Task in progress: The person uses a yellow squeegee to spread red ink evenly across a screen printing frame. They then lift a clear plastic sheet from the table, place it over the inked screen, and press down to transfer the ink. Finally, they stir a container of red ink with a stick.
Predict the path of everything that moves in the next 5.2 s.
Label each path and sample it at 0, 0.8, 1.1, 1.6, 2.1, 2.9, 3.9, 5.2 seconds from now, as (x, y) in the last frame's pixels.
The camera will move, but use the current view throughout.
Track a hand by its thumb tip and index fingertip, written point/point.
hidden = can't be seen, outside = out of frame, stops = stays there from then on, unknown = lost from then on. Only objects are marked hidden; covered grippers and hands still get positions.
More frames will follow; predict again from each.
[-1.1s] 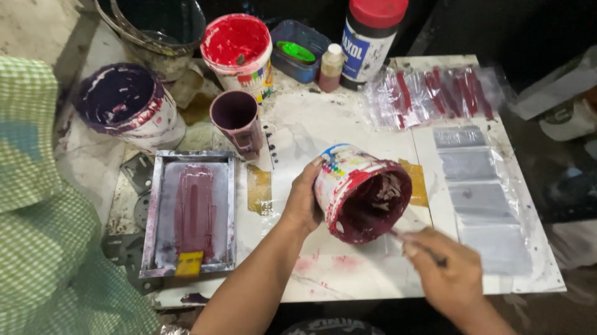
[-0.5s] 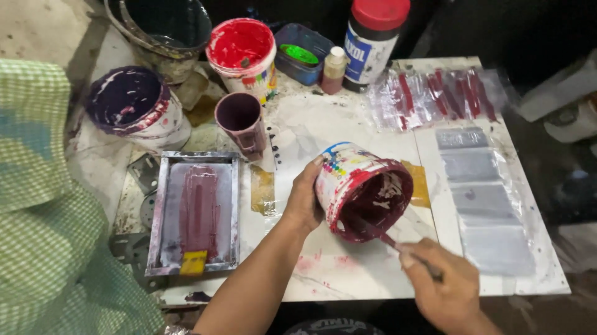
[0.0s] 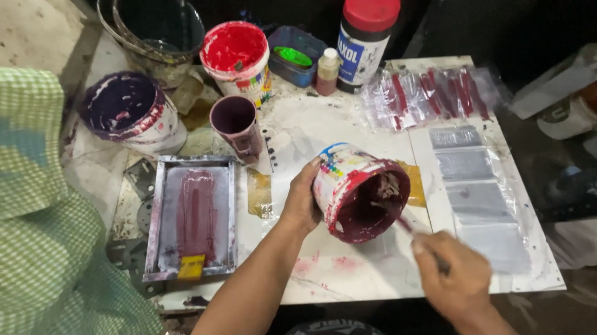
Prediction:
ink-stained stirring stick: (411, 233) (402, 240) (391, 257) (417, 240) (413, 230) (400, 235) stops
right hand: (419, 247)/(415, 238) (403, 251)/(402, 234) (398, 275)/(393, 260) (427, 259)/(426, 245) (405, 243)/(407, 231) (405, 241)/(402, 233) (408, 243)/(398, 233) (407, 240)/(397, 236)

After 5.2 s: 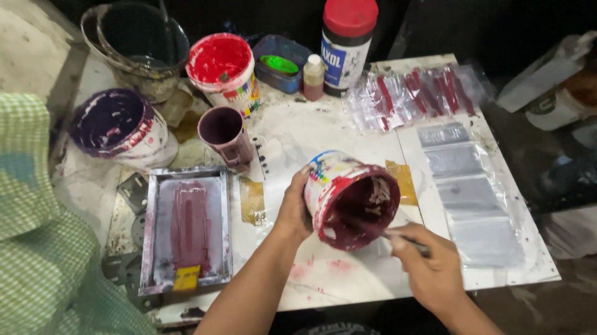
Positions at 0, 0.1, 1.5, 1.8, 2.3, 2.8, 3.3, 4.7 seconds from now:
white tub of maroon ink: (352, 200) (351, 197) (352, 201) (352, 199) (352, 200) (350, 201) (342, 196) (345, 115)
ink-stained stirring stick: (388, 235) (398, 223) (393, 236) (398, 230) (402, 222) (391, 238) (382, 233) (399, 134)
left hand: (308, 166)/(329, 170) (308, 166)/(325, 169) (310, 168)/(327, 169) (307, 166)/(326, 170) (307, 166)/(325, 171) (307, 167)/(327, 170) (298, 164)/(325, 169) (300, 126)/(304, 116)
right hand: (396, 239)/(386, 236) (403, 234)/(397, 226) (395, 238)/(390, 239) (413, 234)/(403, 231) (405, 229)/(399, 218) (393, 243)/(388, 244) (389, 250)/(381, 230) (377, 149)/(366, 138)

